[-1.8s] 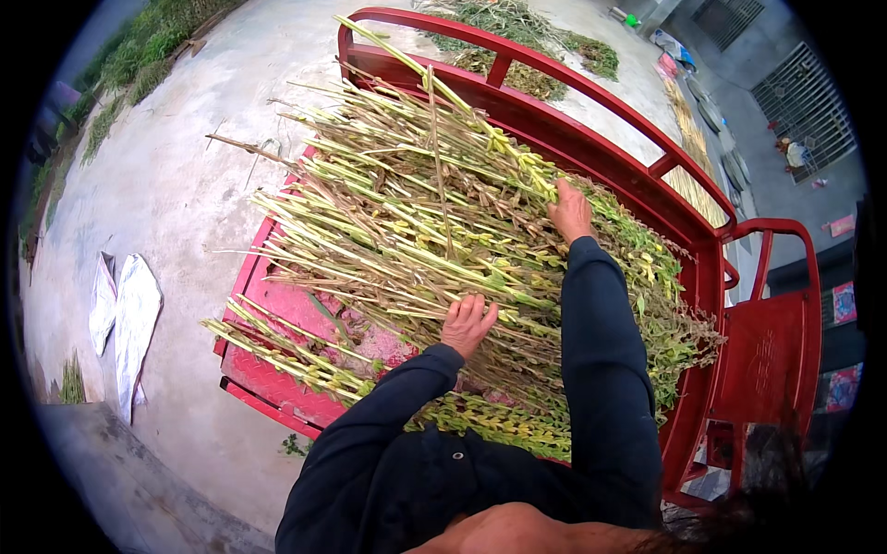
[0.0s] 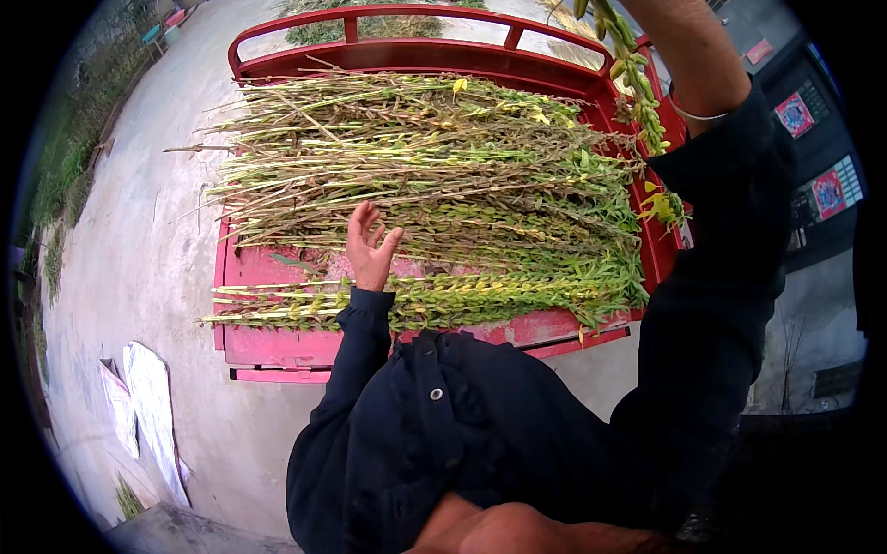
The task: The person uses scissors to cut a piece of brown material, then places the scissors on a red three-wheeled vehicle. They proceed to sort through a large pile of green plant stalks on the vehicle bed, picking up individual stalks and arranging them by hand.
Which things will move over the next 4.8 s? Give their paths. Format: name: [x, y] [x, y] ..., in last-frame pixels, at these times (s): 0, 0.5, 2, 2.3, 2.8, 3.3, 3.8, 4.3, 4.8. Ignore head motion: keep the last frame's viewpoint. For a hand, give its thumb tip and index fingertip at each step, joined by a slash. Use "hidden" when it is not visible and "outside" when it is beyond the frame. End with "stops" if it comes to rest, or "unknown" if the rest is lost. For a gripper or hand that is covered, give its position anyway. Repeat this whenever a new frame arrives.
yellow-green stalk with pods: [631, 76] [384, 297] [349, 297] [363, 280] stops
left hand: [389, 234]/[356, 208] [317, 316]/[320, 310] [227, 466]/[229, 466] [186, 456]/[188, 456] [120, 365]/[122, 366] [116, 274]/[117, 276] [169, 148]/[175, 149] [206, 180]/[213, 182] [219, 139]/[225, 142]
right hand: outside [391, 291]/[383, 289] [367, 295]/[368, 280] [340, 302]/[344, 291] [250, 318]/[264, 308] [235, 250]/[249, 253] [275, 228]/[304, 257] [286, 175]/[312, 212] [289, 191]/[319, 213]

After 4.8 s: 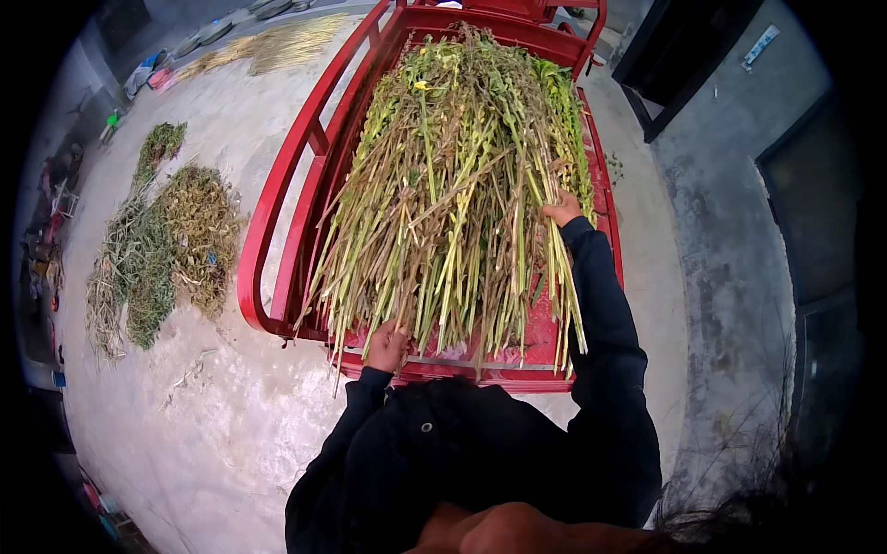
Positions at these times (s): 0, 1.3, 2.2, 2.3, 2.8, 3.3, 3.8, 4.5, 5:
slender green stalk with pods: hidden [466, 182] [472, 190] [472, 190] [481, 202] [472, 196] [465, 226] [500, 262] [499, 261]
left hand: [407, 330]/[411, 323] [367, 309]/[370, 302] [365, 311]/[369, 306] [367, 315]/[370, 309] [372, 319]/[372, 309] [385, 322]/[376, 308] [397, 327]/[385, 313] [390, 325]/[386, 316] [389, 330]/[385, 323]
right hand: [543, 209]/[561, 191] [510, 251]/[541, 228] [449, 235]/[465, 224] [451, 236]/[467, 223] [465, 242]/[470, 237] [452, 238]/[463, 244] [468, 289]/[456, 284] [511, 410]/[512, 415] [533, 414]/[541, 411]

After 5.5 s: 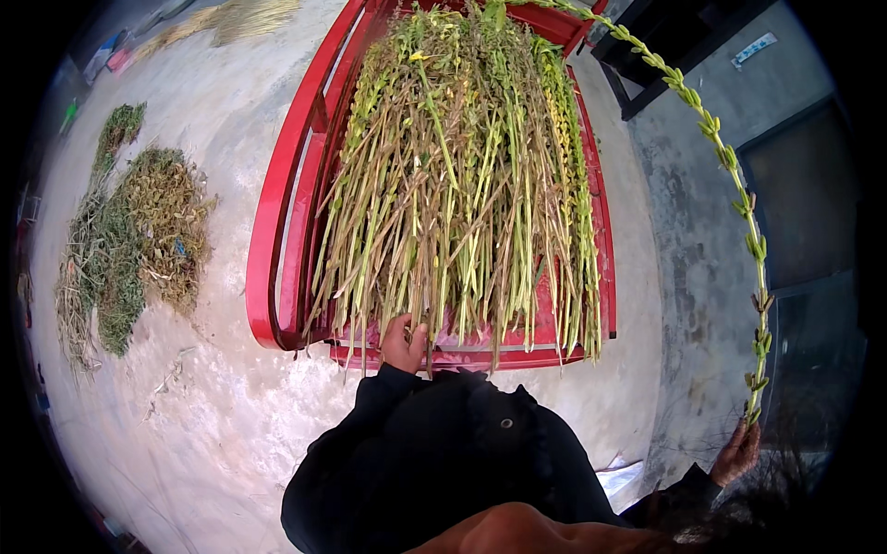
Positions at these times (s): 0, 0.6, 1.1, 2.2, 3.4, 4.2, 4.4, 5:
slender green stalk with pods: [723, 150] [665, 126] [582, 206] [576, 210] hidden hidden hidden hidden
thick green stalk with pods: hidden hidden hidden hidden [383, 168] [521, 136] [589, 167] [729, 197]
left hand: [422, 328]/[411, 318] [340, 288]/[338, 278] [292, 326]/[291, 329] [297, 251]/[298, 254] [442, 268]/[429, 259] [414, 272]/[405, 259] [407, 269]/[397, 256] [363, 267]/[364, 270]
right hand: [746, 423]/[753, 417] [661, 265]/[656, 272] [580, 275]/[583, 276] [568, 306]/[574, 301] [371, 224]/[385, 195] [609, 300]/[593, 258] [652, 351]/[645, 308] [695, 373]/[708, 341]

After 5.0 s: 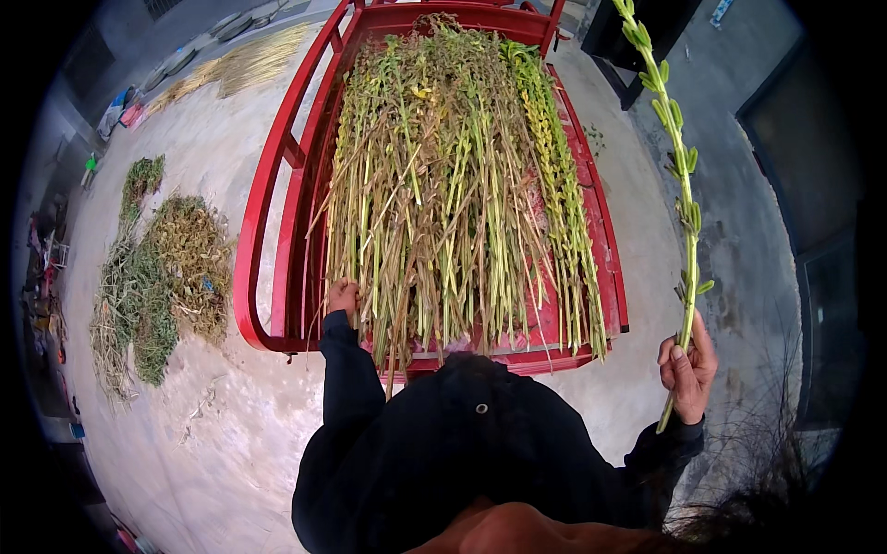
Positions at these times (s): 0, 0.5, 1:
thick green stalk with pods: [675, 132] [609, 213] [582, 218]
left hand: [354, 280]/[356, 283] [341, 284]/[343, 284] [338, 287]/[340, 289]
right hand: [678, 348]/[692, 308] [616, 318]/[627, 298] [587, 309]/[594, 293]

